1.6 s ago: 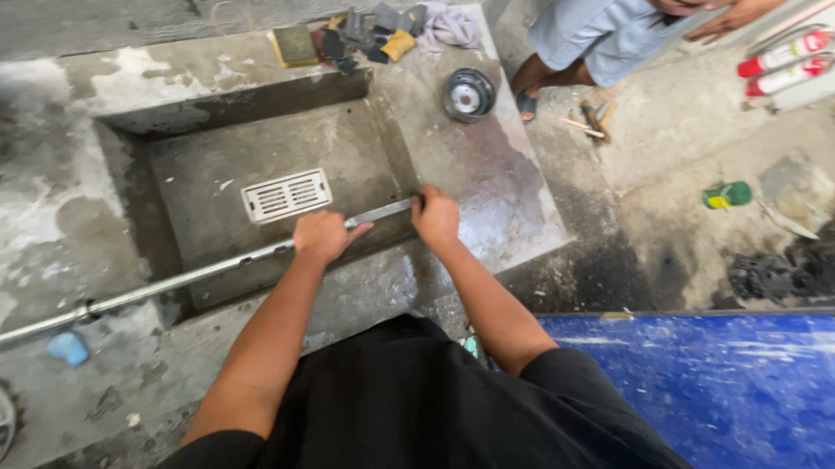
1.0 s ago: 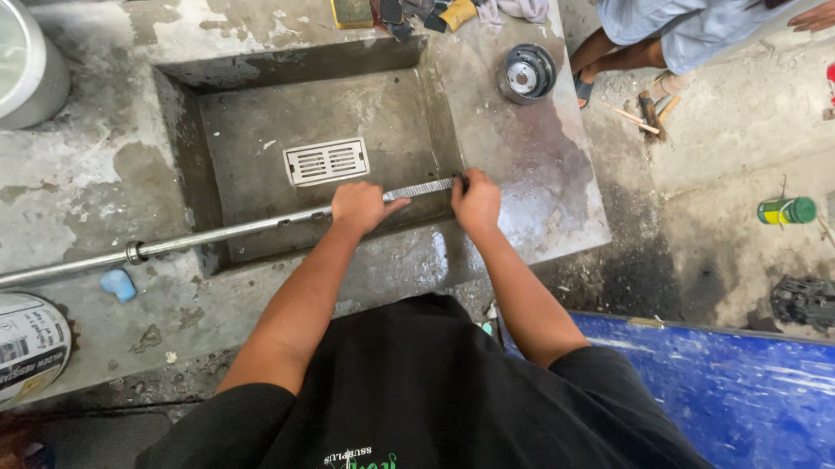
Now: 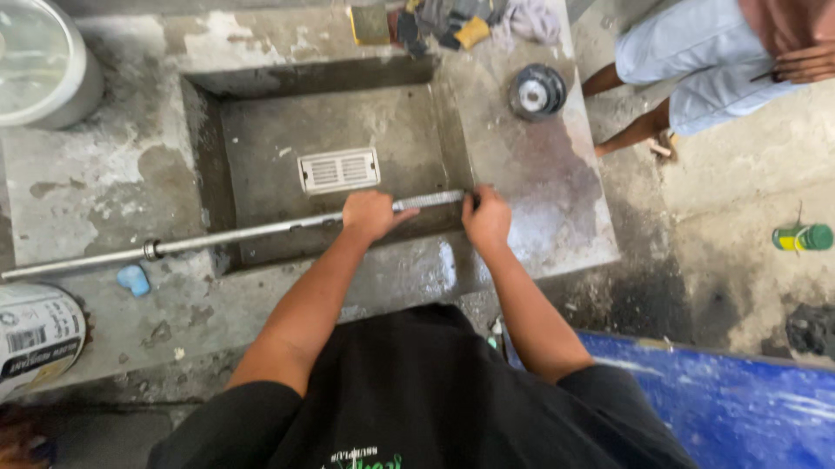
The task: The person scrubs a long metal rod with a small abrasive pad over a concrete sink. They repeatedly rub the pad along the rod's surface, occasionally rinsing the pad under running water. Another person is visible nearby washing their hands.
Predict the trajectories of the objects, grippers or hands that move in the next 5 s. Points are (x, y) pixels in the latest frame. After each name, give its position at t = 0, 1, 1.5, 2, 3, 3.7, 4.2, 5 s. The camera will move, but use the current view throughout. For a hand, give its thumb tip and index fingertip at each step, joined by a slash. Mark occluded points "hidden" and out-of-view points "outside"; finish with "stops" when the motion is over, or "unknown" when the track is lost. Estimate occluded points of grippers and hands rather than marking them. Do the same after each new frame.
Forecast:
long toothed metal rod: (261, 231) (276, 229) (279, 229) (285, 229) (286, 227) (284, 227) (286, 229) (274, 236)

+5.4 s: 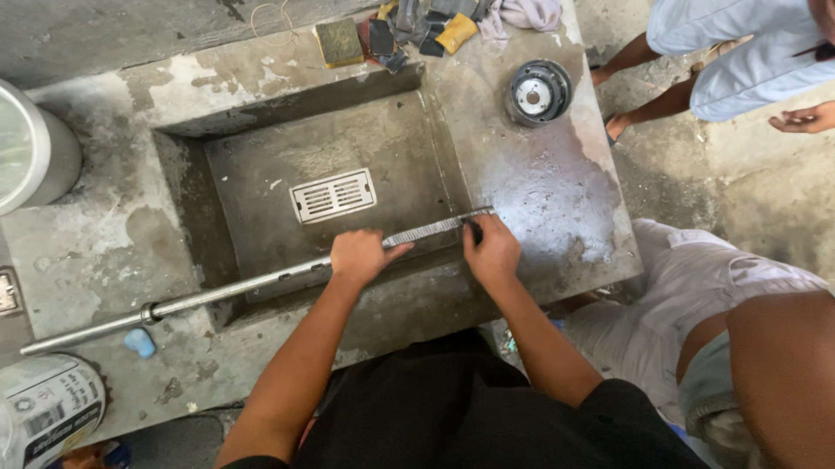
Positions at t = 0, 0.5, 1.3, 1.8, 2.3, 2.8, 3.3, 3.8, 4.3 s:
long toothed metal rod: (267, 279) (269, 278) (271, 281) (271, 280) (271, 279) (274, 275) (277, 272) (277, 271) (228, 282)
small dark abrasive pad: (474, 229) (485, 225) (469, 229) (475, 231) (466, 230) (467, 225) (463, 219) (466, 225) (423, 225)
left hand: (412, 248)/(376, 250) (411, 248)/(375, 249) (411, 250)/(375, 251) (411, 249)/(376, 250) (411, 248)/(374, 250) (414, 243)/(376, 242) (412, 242)/(373, 244) (411, 242)/(373, 243) (368, 248)/(332, 250)
right hand: (468, 226)/(474, 222) (472, 218)/(479, 218) (463, 223)/(469, 223) (465, 224)/(472, 226) (459, 223)/(465, 220) (463, 222)/(467, 216) (461, 221)/(465, 216) (459, 219)/(463, 215) (416, 223)/(423, 221)

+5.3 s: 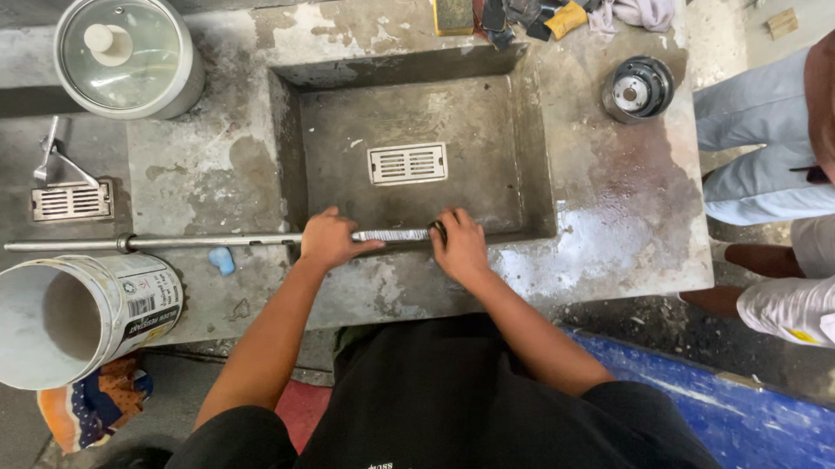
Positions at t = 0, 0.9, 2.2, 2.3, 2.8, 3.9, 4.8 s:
long toothed metal rod: (243, 240) (256, 237) (269, 237) (266, 236) (221, 228) (214, 219) (175, 219)
small dark abrasive pad: (438, 231) (454, 237) (452, 238) (450, 237) (406, 223) (390, 205) (389, 200)
left hand: (382, 249)/(349, 239) (333, 247)/(321, 230) (398, 246)/(384, 232) (395, 245)/(381, 231) (355, 229)/(343, 215) (324, 215)/(316, 199) (287, 220)/(272, 199)
right hand: (433, 230)/(439, 222) (446, 234)/(453, 228) (446, 240)/(451, 232) (443, 238)/(449, 231) (402, 224)/(408, 215) (384, 208)/(390, 199) (384, 198)/(391, 187)

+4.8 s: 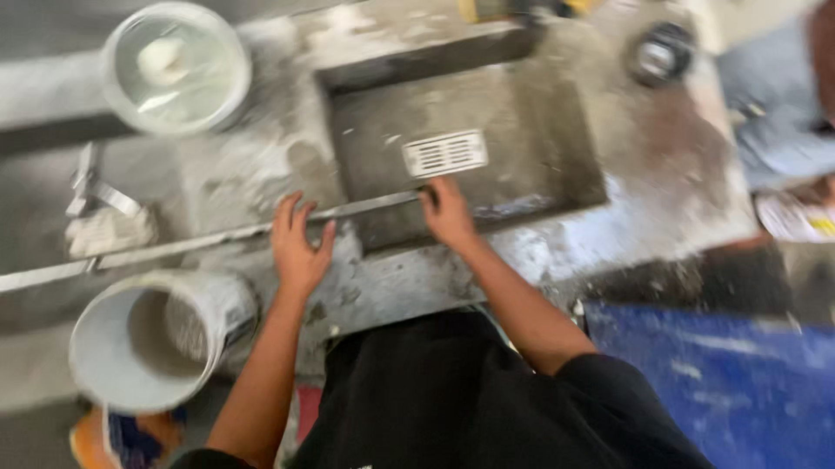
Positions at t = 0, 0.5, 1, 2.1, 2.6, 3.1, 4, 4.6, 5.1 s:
long toothed metal rod: (219, 238) (221, 242) (221, 243) (225, 240) (224, 239) (195, 251) (137, 266) (160, 271) (166, 273)
small dark abrasive pad: (428, 194) (428, 199) (430, 201) (432, 201) (431, 197) (383, 198) (310, 204) (336, 206) (336, 206)
white plastic paint bucket: (159, 336) (159, 336) (112, 347) outside stops
left hand: (333, 225)/(315, 206) (231, 357)/(182, 369) (179, 364)/(148, 383) (237, 263)/(208, 247) (353, 220)/(347, 203) (324, 215)/(314, 200) (271, 225)/(246, 219) (286, 228)/(263, 222) (290, 228)/(268, 227)
right hand: (423, 192)/(428, 181) (419, 197)/(426, 188) (419, 200)/(426, 190) (422, 197)/(428, 188) (419, 189)/(426, 177) (374, 194)/(382, 191) (310, 203)/(318, 198) (326, 207)/(334, 204) (325, 203)/(333, 199)

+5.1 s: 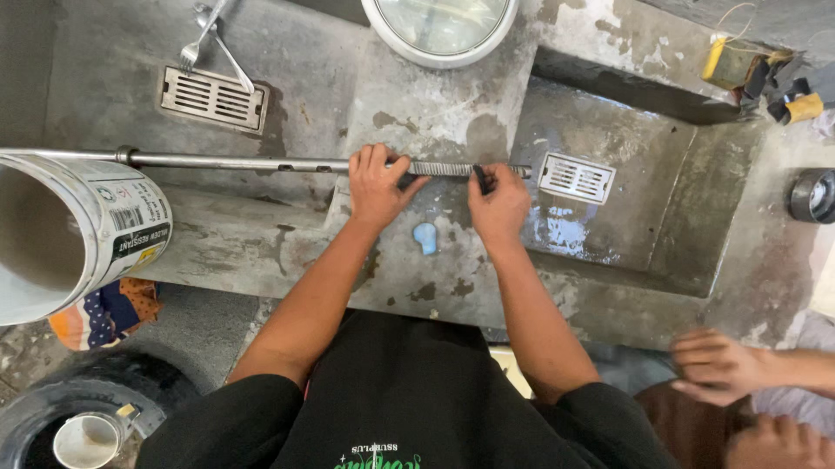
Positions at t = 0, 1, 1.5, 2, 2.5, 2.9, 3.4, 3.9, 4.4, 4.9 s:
long toothed metal rod: (277, 164) (272, 158) (273, 155) (274, 157) (272, 157) (273, 159) (274, 160) (270, 158) (264, 159) (258, 152)
small dark abrasive pad: (483, 179) (477, 163) (477, 174) (475, 163) (479, 166) (485, 181) (480, 178) (473, 177) (470, 165) (469, 175)
left hand: (425, 178)/(406, 167) (424, 176)/(404, 166) (425, 175)/(405, 163) (425, 175)/(404, 164) (429, 176)/(405, 162) (437, 175)/(408, 158) (437, 177)/(409, 160) (430, 178)/(401, 161) (404, 174)/(379, 153) (185, 112)/(214, 118)
right hand: (473, 171)/(483, 171) (469, 163)/(479, 162) (469, 164)/(480, 165) (470, 164)/(480, 163) (472, 166)/(482, 168) (473, 171)/(484, 172) (470, 168)/(480, 170) (465, 166)/(475, 165) (462, 162)/(471, 153) (461, 171)/(472, 163)

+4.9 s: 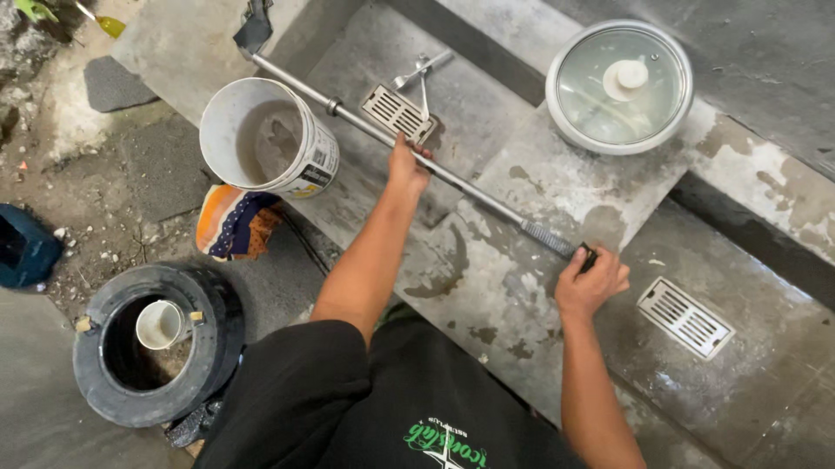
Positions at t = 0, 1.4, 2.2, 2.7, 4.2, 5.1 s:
long toothed metal rod: (428, 164) (337, 181) (355, 181) (368, 186) (361, 174) (363, 176)
small dark abrasive pad: (586, 257) (540, 227) (542, 241) (544, 239) (539, 227) (539, 240)
left hand: (396, 119)/(411, 130) (310, 163)/(320, 174) (408, 202)/(359, 190) (415, 200)/(367, 194) (409, 195)/(360, 184) (410, 197)/(361, 186)
right hand: (580, 250)/(594, 248) (535, 214)/(544, 210) (535, 230)/(547, 230) (538, 231)/(547, 235) (533, 219)/(542, 224) (532, 224)/(542, 227)

